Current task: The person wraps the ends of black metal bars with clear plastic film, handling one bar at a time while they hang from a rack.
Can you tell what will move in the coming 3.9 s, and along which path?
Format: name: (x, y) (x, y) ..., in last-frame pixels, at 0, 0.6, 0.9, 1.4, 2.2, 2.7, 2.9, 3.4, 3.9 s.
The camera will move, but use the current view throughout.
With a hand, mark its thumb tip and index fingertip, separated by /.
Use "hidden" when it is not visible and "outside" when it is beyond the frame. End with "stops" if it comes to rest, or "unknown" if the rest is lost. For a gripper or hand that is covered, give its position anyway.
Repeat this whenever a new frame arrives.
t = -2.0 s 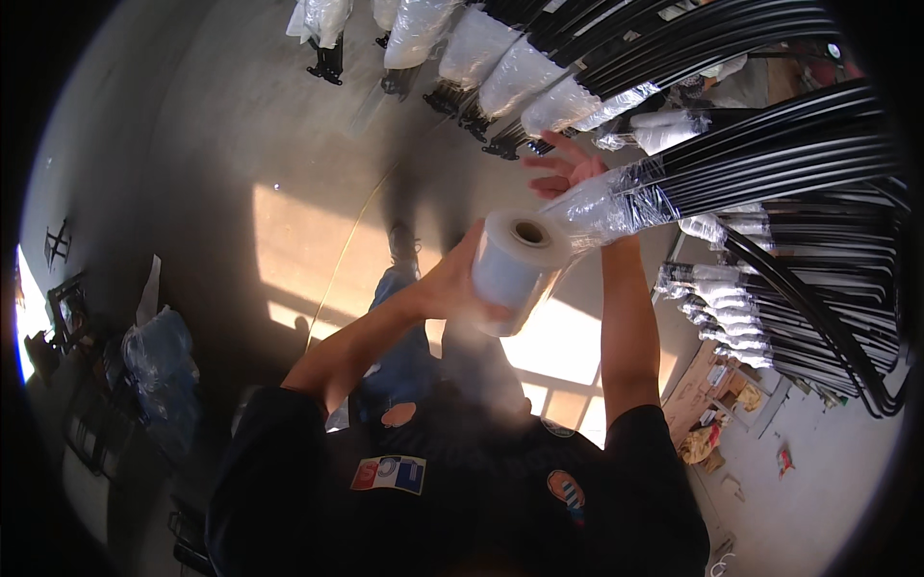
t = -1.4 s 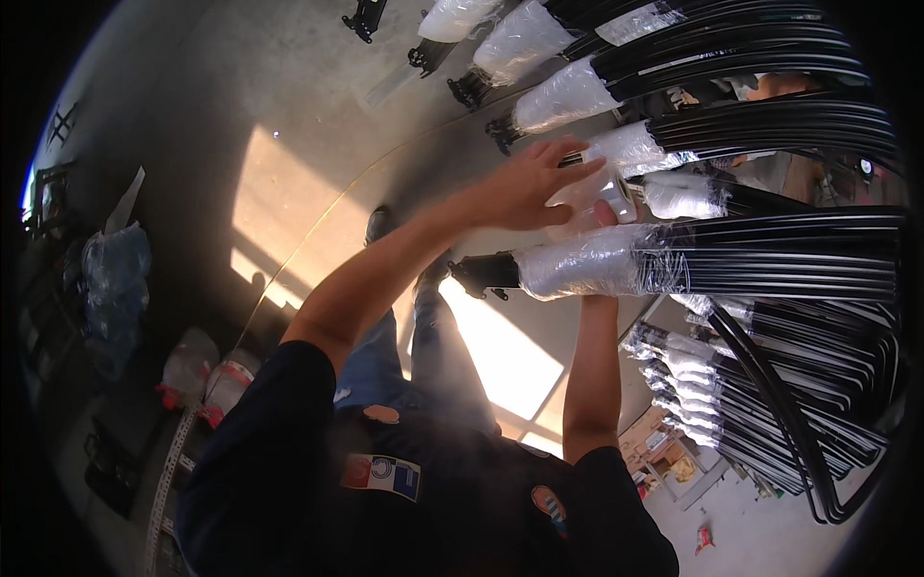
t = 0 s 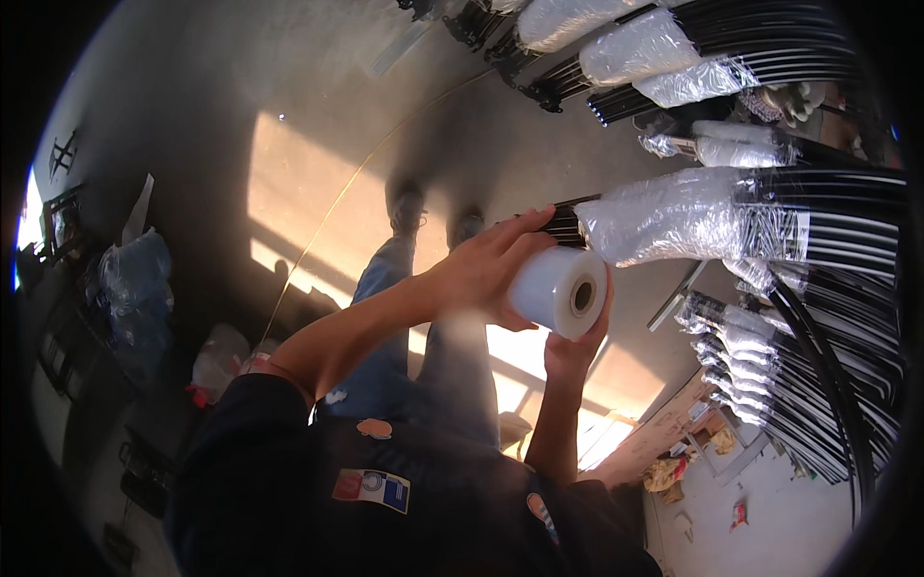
roll of clear plastic film: (559, 290) (547, 294) (505, 181) (630, 262) (537, 355) (528, 366) (532, 380) (543, 371) (503, 391)
bundle of black metal bars: (686, 216) (686, 216) (689, 279) (689, 308) (703, 303) (675, 297) (671, 290) (666, 296) (666, 296)
left hand: (529, 320)/(556, 235) (503, 328)/(525, 235) (497, 225)/(510, 167) (595, 281)/(624, 252) (618, 340)/(642, 272) (577, 318)/(580, 292) (575, 317)/(584, 296) (519, 391)/(561, 324) (479, 410)/(518, 352)
right hand: (549, 315)/(596, 264) (595, 248)/(607, 233) (578, 295)/(625, 262) (611, 324)/(643, 301) (525, 381)/(580, 330) (531, 401)/(580, 335) (541, 417)/(589, 350) (536, 399)/(591, 343) (564, 369)/(598, 322)

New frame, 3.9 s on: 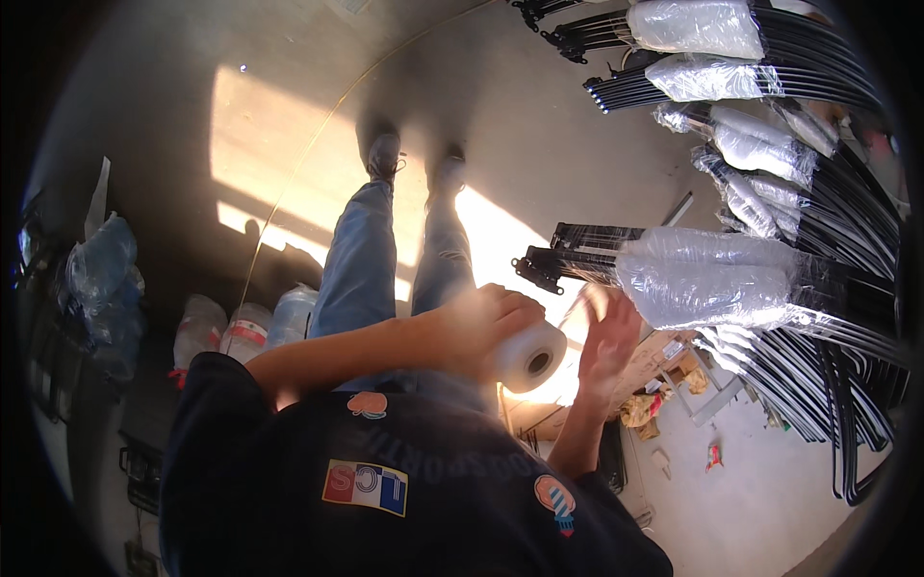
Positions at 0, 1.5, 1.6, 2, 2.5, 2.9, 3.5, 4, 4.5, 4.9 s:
roll of clear plastic film: (525, 355) (596, 246) (594, 241) (586, 219) (504, 295) (492, 275) (417, 238) (498, 146) (582, 172) (470, 313)
bundle of black metal bars: (710, 280) (710, 280) (710, 280) (734, 311) (735, 259) (718, 219) (718, 219) (718, 219) (714, 254) (697, 209)
left hand: (500, 376)/(540, 314) (597, 262)/(620, 216) (591, 259)/(617, 210) (596, 308)/(633, 250) (607, 263)/(628, 211) (436, 288)/(436, 196) (418, 296)/(393, 195) (491, 194)/(502, 117) (560, 274)/(581, 198) (577, 249)/(578, 180)
right hand: (590, 333)/(615, 280) (608, 271)/(611, 235) (604, 271)/(607, 236) (597, 276)/(594, 241) (479, 325)/(538, 274) (459, 299)/(515, 247) (574, 156)/(546, 136) (493, 169)/(519, 126) (578, 214)/(596, 195) (456, 339)/(499, 268)

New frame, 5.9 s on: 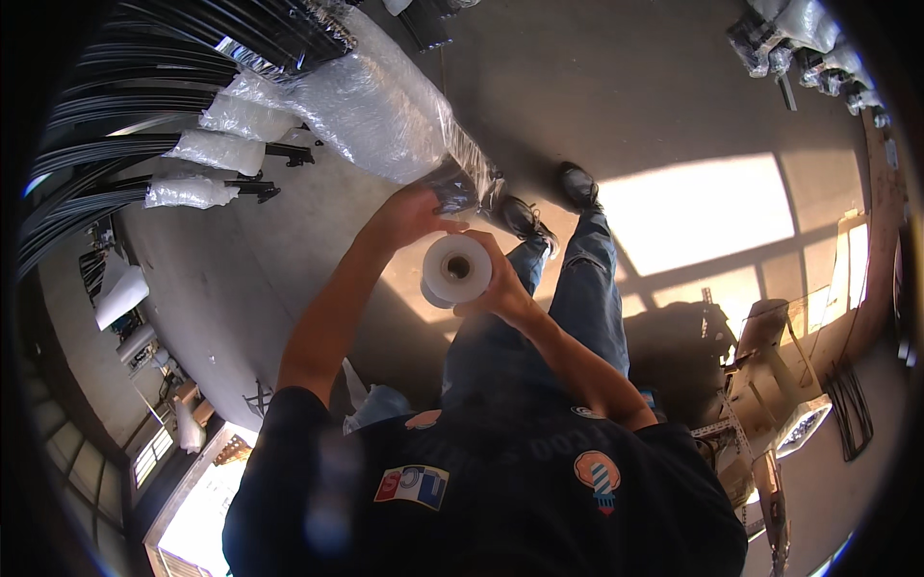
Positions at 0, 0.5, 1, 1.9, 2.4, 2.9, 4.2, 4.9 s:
roll of clear plastic film: (455, 270) (443, 238) (405, 238) (505, 211) (569, 197) (588, 211) (635, 173) (559, 228)
bundle of black metal bars: (375, 101) (391, 81) (434, 59) (504, 30) outside (567, 47) (444, 123) (455, 127)
left hand: (459, 202)/(466, 193) (445, 281)/(402, 244) (428, 258)/(385, 231) (522, 166)/(534, 139) (536, 164)/(561, 138) (534, 252)/(513, 153) (535, 207)/(534, 199) (511, 250)/(488, 202)
right hand: (453, 310)/(459, 233) (429, 276)/(456, 209) (437, 152)/(440, 116) (489, 196)/(486, 128) (539, 179)/(538, 120) (611, 186)/(578, 167) (676, 147)/(612, 135) (589, 256)/(577, 190)

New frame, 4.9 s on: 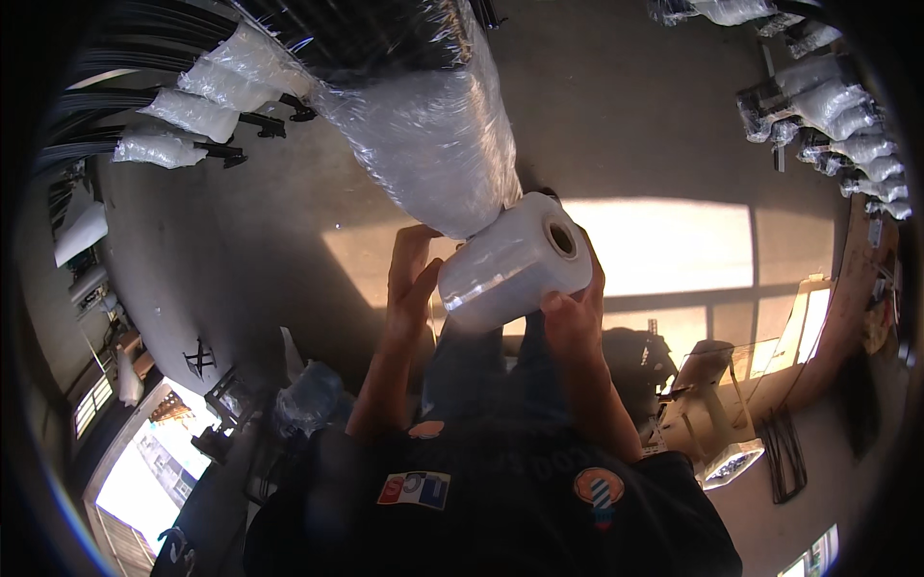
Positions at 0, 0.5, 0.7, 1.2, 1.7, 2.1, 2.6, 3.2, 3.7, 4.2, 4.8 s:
roll of clear plastic film: (514, 263) (423, 281) (396, 294) (403, 255) (517, 256) (557, 242) (629, 242) (569, 141) (545, 109) (469, 100) (417, 212)
bundle of black metal bars: (430, 137) (396, 139) (368, 139) (425, 139) (518, 102) (518, 102) (454, 116) (438, 138) (456, 124) (537, 105) (533, 105)
left hand: (463, 271)/(449, 218) (462, 322)/(387, 257) (418, 333)/(360, 274) (406, 257)/(404, 236) (482, 239)/(507, 237) (520, 217)/(522, 184) (549, 198)/(550, 131) (464, 165)/(469, 134) (492, 102)/(486, 76) (505, 129)/(466, 100) (455, 233)/(377, 206)
right hand: (538, 300)/(541, 224) (510, 218)/(494, 217) (438, 192)/(428, 189) (435, 211)/(430, 187) (564, 200)/(529, 191) (603, 209)/(557, 194) (694, 214)/(632, 189) (610, 107)/(554, 122) (552, 91)/(528, 113) (487, 200)/(526, 127) (491, 195)/(499, 140)

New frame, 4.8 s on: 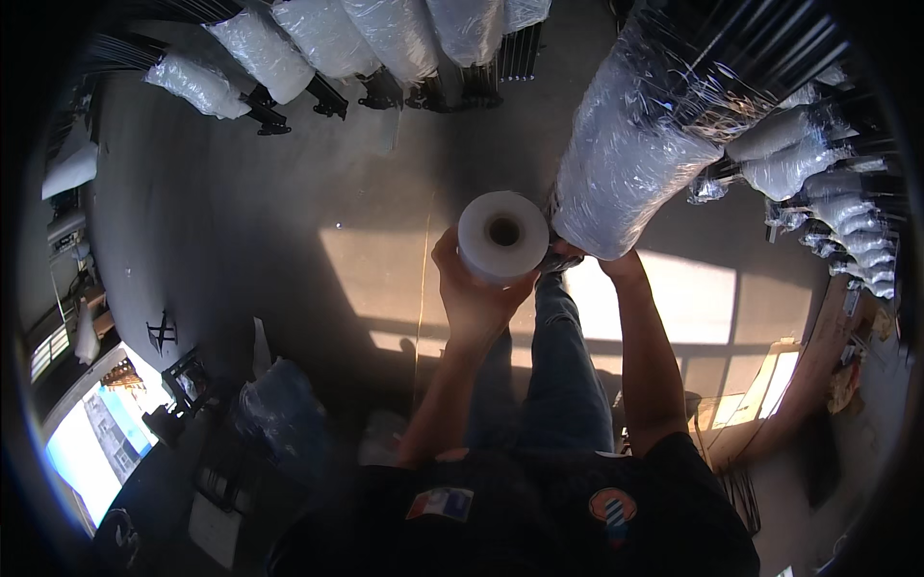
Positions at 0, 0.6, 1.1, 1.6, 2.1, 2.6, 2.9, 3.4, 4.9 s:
roll of clear plastic film: (502, 239) (603, 309) (653, 323) (666, 327) (668, 326) (673, 314) (689, 323) (828, 359) hidden
bundle of black metal bars: (628, 166) (667, 164) (713, 190) (682, 214) (674, 211) (669, 203) (659, 185) (578, 167) outside
left hand: (533, 268)/(464, 223) (597, 335)/(557, 283) (637, 303)/(647, 212) (619, 330)/(615, 233) (629, 315)/(607, 236) (644, 282)/(623, 215) (646, 273)/(625, 209) (603, 244)/(581, 208) unknown
right hand: (562, 237)/(573, 184) (582, 348)/(616, 289) (658, 344)/(674, 289) (691, 316)/(669, 272) (690, 316)/(666, 277) (703, 302)/(666, 270) (736, 313)/(681, 285) (843, 350)/(837, 309) unknown

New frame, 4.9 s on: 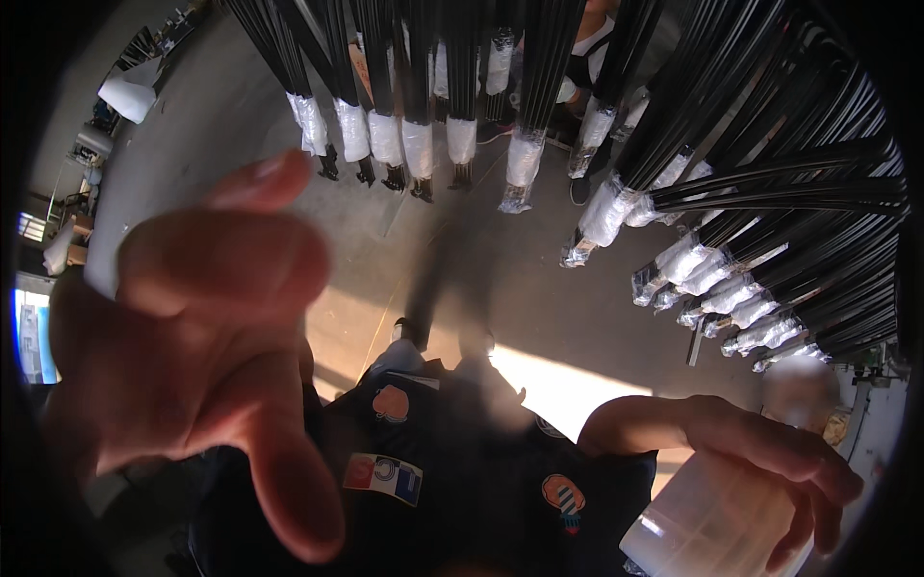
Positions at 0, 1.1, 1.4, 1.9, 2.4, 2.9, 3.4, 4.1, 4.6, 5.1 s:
roll of clear plastic film: (715, 519) (406, 153) (466, 134) (460, 143) (475, 163) (442, 201) (425, 205) (420, 192) stops
bundle of black metal bars: (461, 140) (461, 140) (461, 140) (421, 160) (408, 185) (407, 187) (412, 184) (379, 126) stops
left hand: (340, 393)/(225, 272) (374, 131)/(406, 95) (413, 131)/(418, 108) (421, 132)/(421, 123) (420, 146)/(431, 132) (423, 176)/(439, 132) (436, 165)/(433, 141) (404, 168)/(419, 151) (391, 161)/(392, 164) (402, 176)/(410, 162)
right hand: outside/(763, 542) (422, 167)/(462, 125) (468, 129)/(486, 109) (472, 141)/(464, 121) (506, 167)/(480, 135) (462, 202)/(453, 167) (436, 205)/(442, 177) (434, 198)/(443, 171) (452, 191)/(446, 178) (449, 183)/(443, 177)

